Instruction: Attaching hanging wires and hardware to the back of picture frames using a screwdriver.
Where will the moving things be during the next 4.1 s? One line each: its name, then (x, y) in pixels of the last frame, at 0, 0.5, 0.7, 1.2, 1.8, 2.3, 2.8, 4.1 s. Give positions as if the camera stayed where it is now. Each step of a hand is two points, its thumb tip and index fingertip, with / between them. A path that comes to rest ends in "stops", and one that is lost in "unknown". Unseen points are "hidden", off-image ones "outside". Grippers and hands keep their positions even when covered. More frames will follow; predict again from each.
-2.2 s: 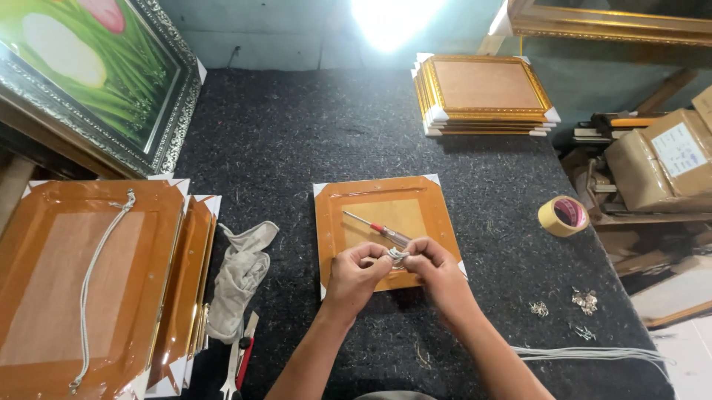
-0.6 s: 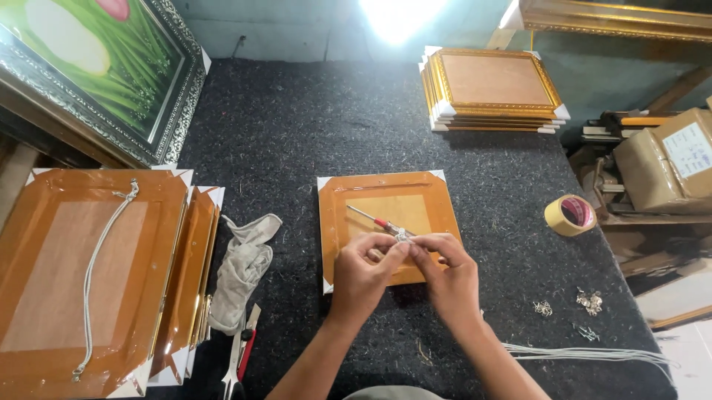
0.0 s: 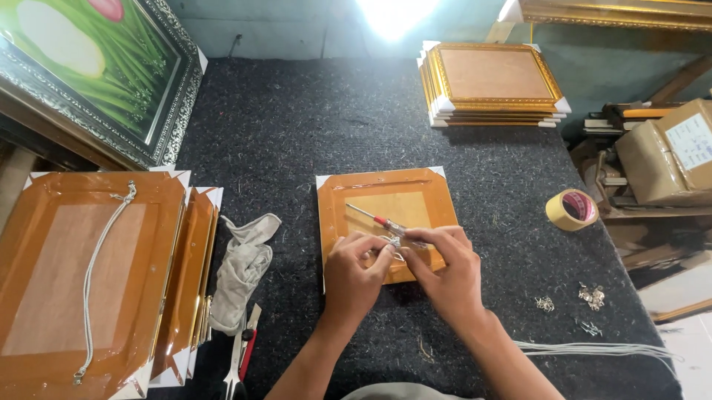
small metal ring hanger: (395, 240) (398, 246) (399, 240) (392, 238) (383, 236) (401, 233) (405, 236) (426, 234)
left hand: (389, 250)/(392, 251) (391, 250)/(396, 253) (394, 248)/(400, 250) (374, 241)/(380, 237) (381, 246)/(387, 243) (378, 235)/(382, 229) (396, 239)/(396, 240) (379, 242)/(375, 237)
right hand: (403, 250)/(407, 233) (405, 249)/(418, 239) (406, 252)/(405, 238) (430, 251)/(431, 249) (412, 230)/(394, 214) (398, 243)/(397, 235) (398, 239)/(397, 244) (427, 231)/(422, 237)

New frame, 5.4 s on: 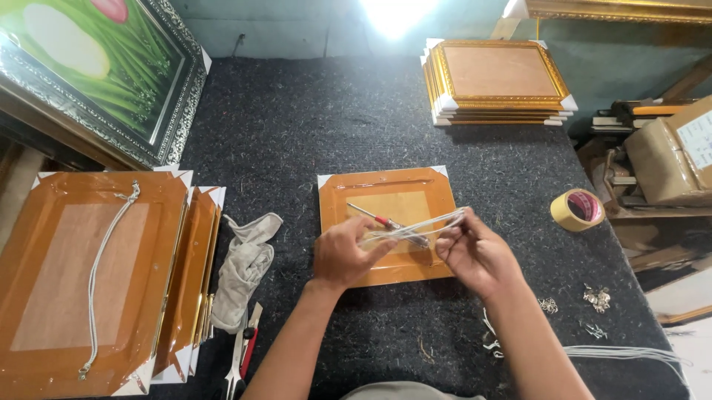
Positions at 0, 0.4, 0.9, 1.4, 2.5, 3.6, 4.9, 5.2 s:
white hanging cord: (412, 228) (417, 213) (410, 235) (403, 235) (395, 239) (379, 242) stops
small metal ring hanger: (462, 212) (495, 206) (430, 223) (420, 230) (424, 234) (437, 229) (355, 278) (351, 278)
left hand: (394, 238)/(372, 233) (356, 225)/(351, 246) (424, 238)/(422, 220) (412, 234)/(409, 233) (374, 223)/(369, 226) (368, 236)/(359, 205) (351, 284)/(347, 284) (346, 281)/(343, 283)
right hand: (469, 212)/(463, 214) (500, 203)/(494, 207) (436, 220)/(431, 225) (424, 227)/(419, 233) (425, 230)/(421, 235) (444, 221)/(438, 225) (364, 278)/(360, 277) (361, 277)/(360, 280)

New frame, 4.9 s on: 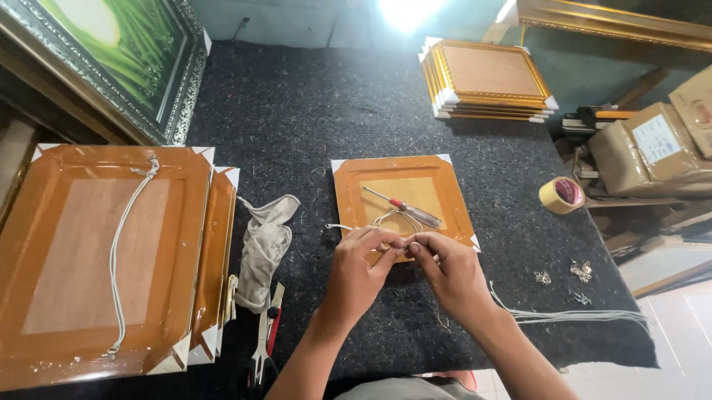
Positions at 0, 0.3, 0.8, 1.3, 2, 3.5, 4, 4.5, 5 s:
small metal ring hanger: (405, 243) (407, 242) (433, 238) (486, 198) (468, 198) (398, 270) (416, 270) (470, 257) (544, 257)
left hand: (403, 249)/(402, 248) (405, 243)/(405, 244) (431, 239)/(431, 235) (485, 205)/(485, 206) (473, 201)/(473, 199) (389, 266)/(381, 279) (406, 272)/(405, 278) (462, 258)/(460, 260) (539, 258)/(534, 258)
right hand: (412, 245)/(407, 244) (413, 241)/(411, 245) (437, 235)/(433, 244) (495, 195)/(493, 199) (472, 197)/(466, 203) (394, 279)/(394, 268) (415, 279)/(412, 270) (474, 265)/(477, 257) (593, 265)/(596, 258)

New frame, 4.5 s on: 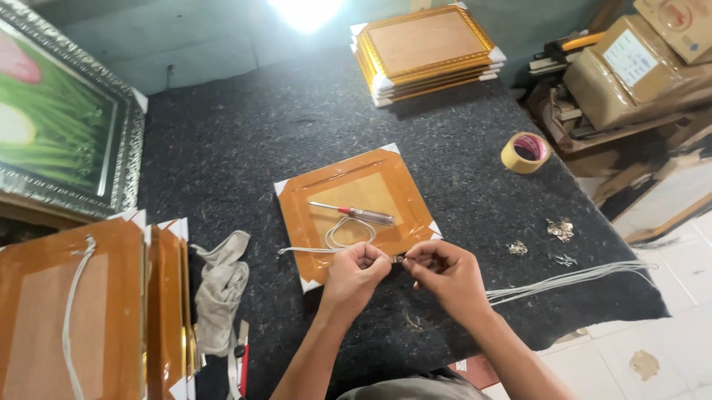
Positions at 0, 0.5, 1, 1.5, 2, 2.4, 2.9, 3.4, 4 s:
small metal ring hanger: (398, 259) (488, 235) (521, 236) (532, 238) hidden hidden hidden hidden hidden
left hand: (387, 264)/(387, 266) (481, 239)/(479, 239) (515, 239)/(515, 239) (527, 240)/(527, 242) (533, 242)/(529, 233) (511, 240)/(508, 230) (475, 242)/(471, 234) (316, 267)/(315, 260) (284, 259)/(281, 253)
right hand: (406, 266)/(408, 256) (551, 229)/(553, 220) (545, 241)/(537, 237) (553, 228)/(541, 227) (586, 229)/(583, 221) (601, 227)/(591, 212) (525, 210)/(518, 202) (354, 256)/(348, 249) (307, 273)/(300, 265)

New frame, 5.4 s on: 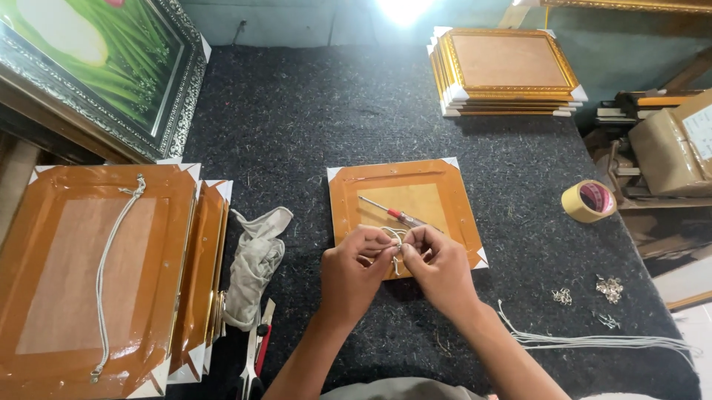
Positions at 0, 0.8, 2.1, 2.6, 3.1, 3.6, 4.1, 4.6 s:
white hanging cord: (396, 244) (403, 222) (410, 227) (415, 222) stops
small metal ring hanger: (398, 246) (310, 223) (397, 246) (404, 246) (413, 246) (418, 244) (416, 245) (411, 243)
left hand: (395, 248)/(391, 245) (302, 227)/(281, 235) (392, 250)/(387, 231) (407, 243)/(410, 237) (411, 246)/(414, 240) (412, 248)/(414, 246) (407, 247)/(413, 248) (404, 243)/(409, 244)
right hand: (405, 249)/(404, 250) (508, 217)/(509, 225) (402, 252)/(401, 246) (413, 243)/(402, 250) (419, 243)/(414, 247) (421, 246)/(415, 247) (416, 247)/(409, 253) (413, 248)/(405, 248)

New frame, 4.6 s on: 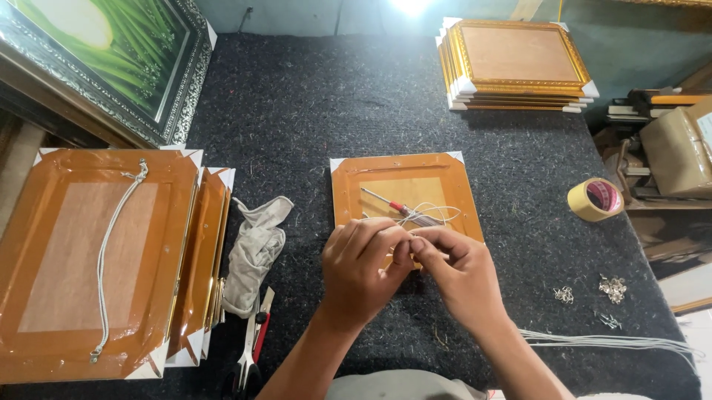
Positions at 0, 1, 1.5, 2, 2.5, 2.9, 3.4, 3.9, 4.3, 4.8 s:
white hanging cord: (416, 217) (415, 218) (414, 221) (412, 221) (407, 220) (408, 219) (405, 225) (410, 228) (432, 230) (481, 221)
small metal ring hanger: (412, 237) (411, 247) (404, 250) (406, 254) (404, 250) (410, 250) (391, 241) (380, 260) (406, 265) (534, 269)
left hand: (405, 235)/(409, 237) (407, 246)/(404, 244) (399, 239)/(393, 259) (400, 245)/(398, 255) (400, 241)/(400, 251) (405, 243)/(399, 257) (382, 244)/(383, 252) (369, 258)/(371, 263) (399, 264)/(401, 266) (527, 264)/(525, 272)
right hand: (414, 241)/(405, 241) (413, 252)/(420, 265) (414, 253)/(420, 266) (412, 261)/(412, 269) (405, 262)/(402, 245) (402, 260)/(404, 239) (409, 251)/(412, 238) (418, 266)/(413, 254) (448, 271)/(440, 259) (581, 284)/(574, 274)

